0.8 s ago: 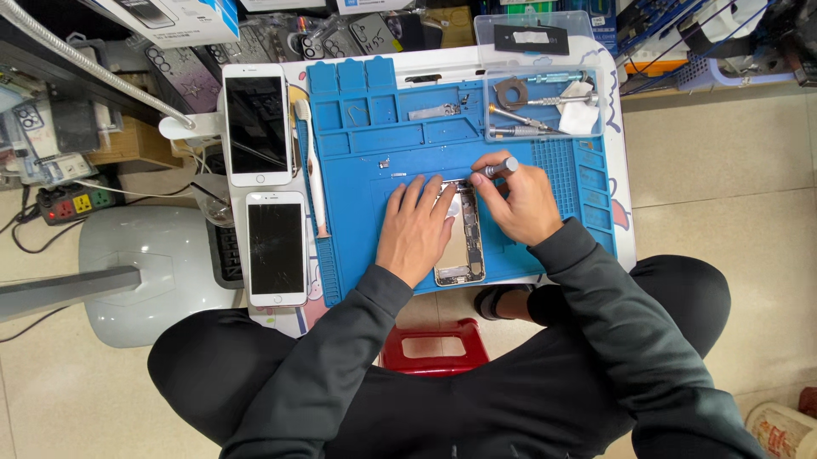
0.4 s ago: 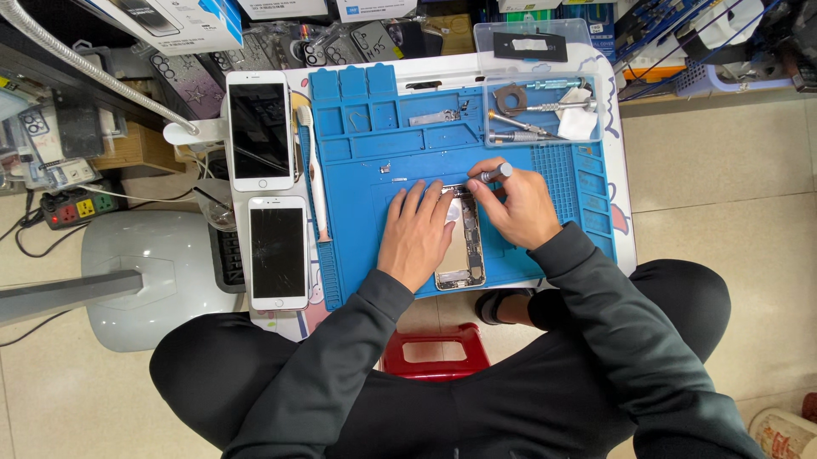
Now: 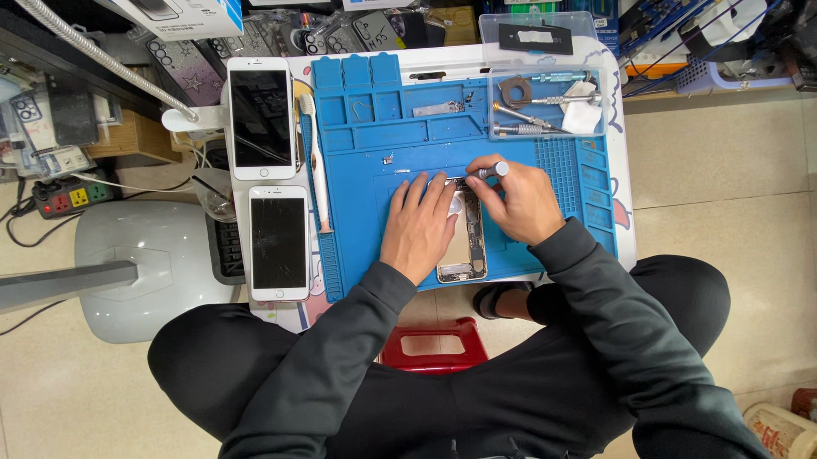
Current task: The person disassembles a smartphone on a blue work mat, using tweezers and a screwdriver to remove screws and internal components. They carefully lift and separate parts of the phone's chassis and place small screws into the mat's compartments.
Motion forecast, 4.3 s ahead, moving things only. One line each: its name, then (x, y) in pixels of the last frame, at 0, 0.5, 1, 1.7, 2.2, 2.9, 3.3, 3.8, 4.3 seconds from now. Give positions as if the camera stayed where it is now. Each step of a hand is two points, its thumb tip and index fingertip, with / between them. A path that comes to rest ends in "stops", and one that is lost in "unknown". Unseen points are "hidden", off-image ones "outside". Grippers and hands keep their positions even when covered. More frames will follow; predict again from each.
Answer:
silver precision screwdriver: (485, 172) (491, 175) (554, 126) (562, 108) (553, 118) stops
metal tweezers: hidden (528, 212) (528, 212) (528, 212) (528, 212) (514, 193) (543, 166) (509, 160) (469, 154)
right hand: (474, 175)/(471, 169) (479, 178)/(475, 171) (537, 121)/(547, 111) (561, 114)/(561, 103) (576, 108)/(574, 105) (527, 175)/(527, 169) (512, 157)/(510, 150) (499, 158)/(498, 152) (469, 152)/(465, 148)

